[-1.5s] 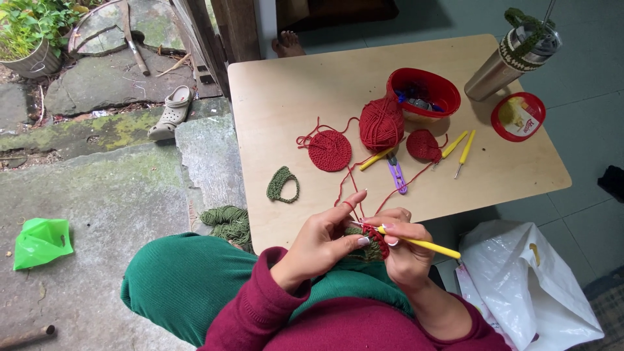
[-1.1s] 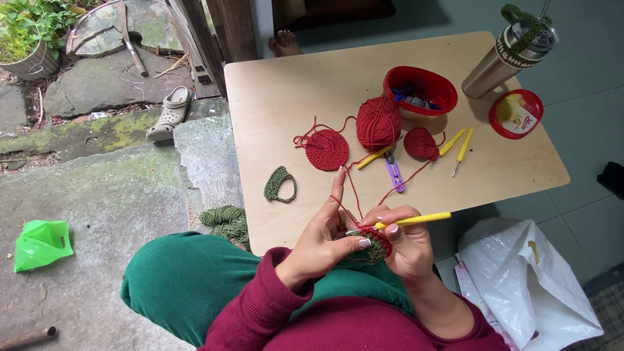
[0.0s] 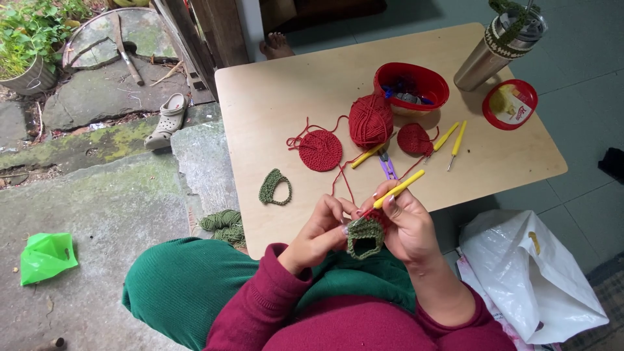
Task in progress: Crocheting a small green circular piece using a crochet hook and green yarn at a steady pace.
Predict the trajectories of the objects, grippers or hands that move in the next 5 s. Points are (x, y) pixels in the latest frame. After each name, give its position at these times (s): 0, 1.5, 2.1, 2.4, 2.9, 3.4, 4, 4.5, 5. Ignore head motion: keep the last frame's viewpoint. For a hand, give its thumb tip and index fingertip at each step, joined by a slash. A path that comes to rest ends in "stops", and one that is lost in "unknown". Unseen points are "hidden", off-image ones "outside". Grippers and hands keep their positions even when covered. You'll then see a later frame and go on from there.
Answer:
yellow-handled crochet hook: (392, 193) (380, 252) (406, 227) (410, 230) (414, 236) (419, 240) (414, 226) (408, 219) (398, 232)
green crochet piece with red edging: (366, 237) (352, 229) (355, 242) (352, 246) (352, 257) (351, 256) (351, 255) (353, 251) (362, 249)
left hand: (348, 229)/(339, 218) (355, 227)/(345, 188) (355, 237)/(350, 193) (354, 240)/(351, 195) (354, 250)/(354, 204) (355, 250)/(356, 206) (354, 252)/(358, 208) (354, 250)/(357, 207) (366, 252)/(363, 204)
right hand: (387, 196)/(378, 196) (360, 236)/(366, 239) (392, 231)/(395, 226) (394, 235)/(397, 232) (396, 243)/(399, 244) (397, 246)/(401, 251) (400, 233)/(404, 231) (405, 223)/(403, 221) (387, 238)/(386, 233)

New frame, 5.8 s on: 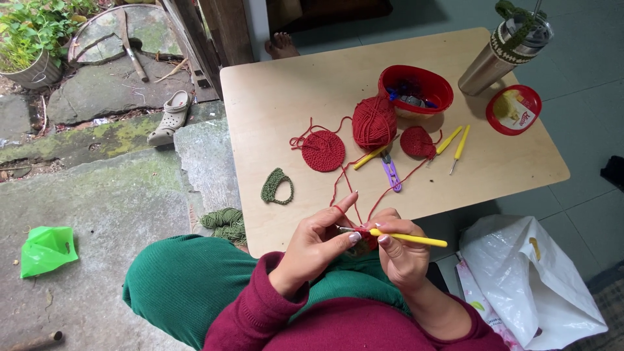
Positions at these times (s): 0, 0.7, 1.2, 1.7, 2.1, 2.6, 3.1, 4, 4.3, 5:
yellow-handled crochet hook: (394, 235) (420, 241) (435, 240) (434, 229) (434, 235) (410, 228) (407, 249) (419, 222) (395, 222) (350, 176)
green crochet piece with red edging: (364, 241) (383, 243) (375, 249) (369, 261) (356, 255) (364, 240) (371, 249) (351, 257) (362, 242) (342, 211)
left hand: (357, 236)/(362, 217) (378, 232)/(372, 191) (375, 239)/(372, 194) (374, 244)/(383, 201) (370, 253)/(383, 203) (372, 246)/(368, 195) (367, 243)/(372, 200) (360, 250)/(375, 202) (368, 242)/(371, 201) (338, 193)/(343, 197)
right hand: (381, 238)/(379, 229) (410, 242)/(412, 238) (424, 243)/(420, 239) (431, 230)/(419, 232) (424, 236)/(412, 240) (401, 228)/(393, 228) (390, 254)/(393, 251) (414, 223)/(406, 224) (385, 223)/(379, 220) (348, 203)/(344, 199)

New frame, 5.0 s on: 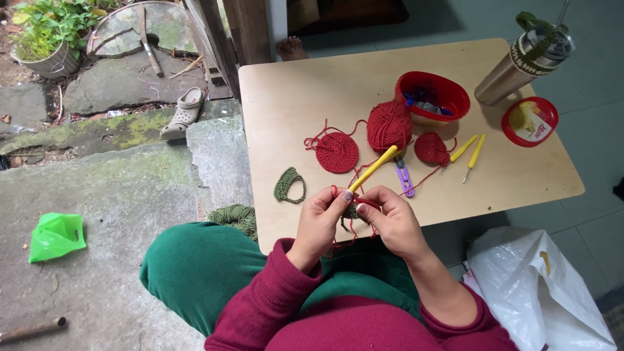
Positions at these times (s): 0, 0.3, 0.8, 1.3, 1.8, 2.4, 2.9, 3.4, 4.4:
yellow-handled crochet hook: (365, 176) (381, 200) (396, 223) (408, 244) (420, 252) (419, 246) (422, 247) (411, 228) (342, 162)
green crochet piece with red edging: (355, 211) (353, 229) (357, 229) (365, 257) (344, 260) (343, 258) (341, 262) (360, 250) (341, 196)
left hand: (352, 193)/(356, 197) (356, 208)/(356, 212) (365, 223)/(363, 184) (362, 244)/(375, 201) (346, 249)/(372, 212) (344, 242)/(373, 207) (342, 243)/(374, 210) (366, 245)/(375, 208) (328, 182)/(333, 185)
right hand: (361, 203)/(358, 199) (359, 208)/(362, 179) (376, 223)/(383, 215) (387, 244)/(393, 237) (405, 258)/(407, 249) (399, 250)/(402, 245) (403, 253)/(407, 246) (396, 234)/(399, 226) (347, 188)/(345, 182)

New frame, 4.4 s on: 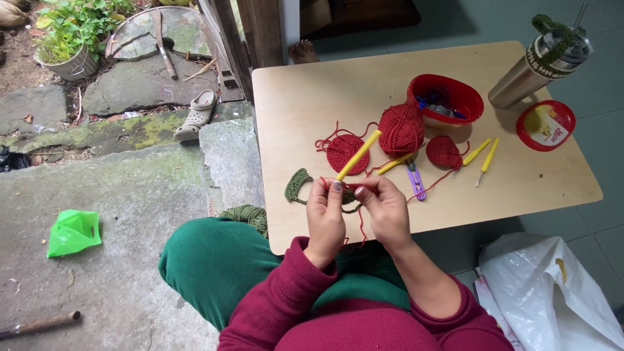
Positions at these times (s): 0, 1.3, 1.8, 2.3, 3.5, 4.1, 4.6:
yellow-handled crochet hook: (351, 163) (339, 157) (381, 191) (385, 211) (405, 204) (402, 204) (419, 216)
green crochet piece with red edging: (350, 196) (340, 191) (355, 213) (357, 229) (367, 233) (367, 242) (365, 241)
left hand: (337, 182)/(342, 185) (322, 177)/(325, 182) (359, 216)/(353, 181) (362, 230)/(354, 184) (365, 227)/(362, 190) (368, 226)/(368, 198) (363, 231)/(365, 202)
right hand: (356, 188)/(354, 183) (354, 179)/(352, 181) (371, 188)/(370, 185) (369, 214)/(374, 208) (403, 204)/(397, 204) (399, 207)/(394, 208) (406, 221)/(403, 224)

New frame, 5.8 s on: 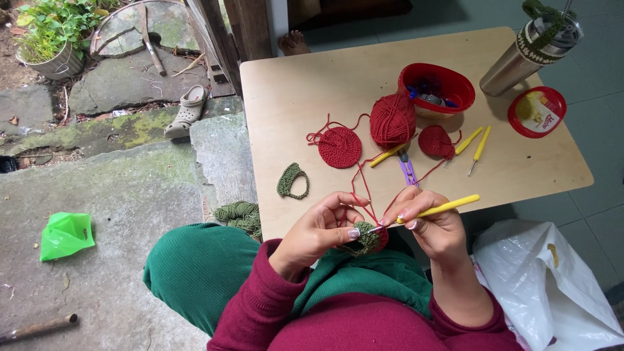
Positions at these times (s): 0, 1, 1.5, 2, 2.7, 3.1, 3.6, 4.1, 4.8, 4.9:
yellow-handled crochet hook: (423, 214) (428, 228) (433, 234) (433, 226) (439, 234) (430, 221) (396, 239) (403, 249) (413, 255) (415, 253)
green crochet piece with red edging: (367, 239) (364, 235) (363, 233) (365, 232) (367, 239) (368, 243) (351, 220) (362, 238) (365, 244) (363, 243)
left hand: (361, 234)/(365, 200) (358, 229)/(355, 199) (359, 232)/(352, 198) (360, 229)/(351, 196) (356, 237)/(347, 210) (342, 228)/(355, 220) (349, 217)/(347, 184) (353, 235)/(341, 178) (357, 239)/(363, 191) (354, 231)/(358, 212)
right hand: (406, 221)/(402, 222) (399, 230)/(396, 231) (403, 238)/(398, 237) (410, 225)/(403, 227) (413, 238)/(405, 237) (408, 227)/(403, 229) (368, 228)/(367, 229) (380, 229)/(372, 235) (391, 240)/(383, 244) (394, 238)/(386, 245)

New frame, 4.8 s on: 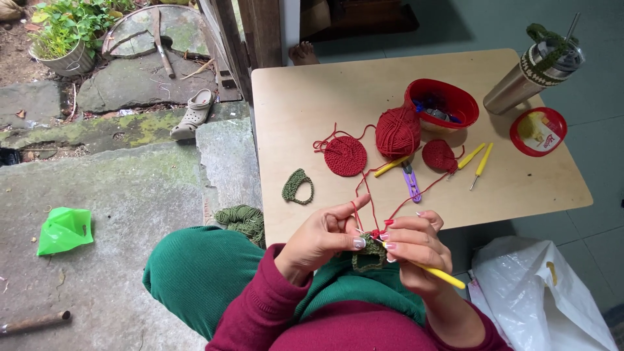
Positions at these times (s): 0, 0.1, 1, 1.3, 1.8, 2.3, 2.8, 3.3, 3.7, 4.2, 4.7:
yellow-handled crochet hook: (417, 263) (420, 261) (416, 234) (412, 253) (417, 254) (424, 240) (427, 246) (434, 245) (410, 226) (412, 244) (414, 245)
green crochet piece with red edging: (370, 251) (368, 249) (376, 257) (374, 253) (382, 246) (366, 253) (358, 258) (355, 263) (372, 254) (375, 242) (378, 249)
left hand: (362, 245)/(368, 199) (360, 237)/(364, 219) (375, 250)/(382, 213) (368, 251)/(381, 217) (377, 243)/(379, 201) (368, 244)/(368, 197) (362, 248)/(375, 203) (360, 252)/(385, 216) (367, 251)/(378, 208) (374, 246)/(379, 204) (380, 247)/(379, 199)
right hand: (396, 248)/(389, 252) (399, 246)/(391, 252) (410, 237)/(406, 233) (392, 247)/(391, 250) (403, 253)/(399, 252) (414, 246)/(406, 242) (415, 253)/(407, 252) (419, 252)/(410, 254) (411, 225)/(404, 225) (402, 244)/(396, 241) (401, 247)/(398, 240)

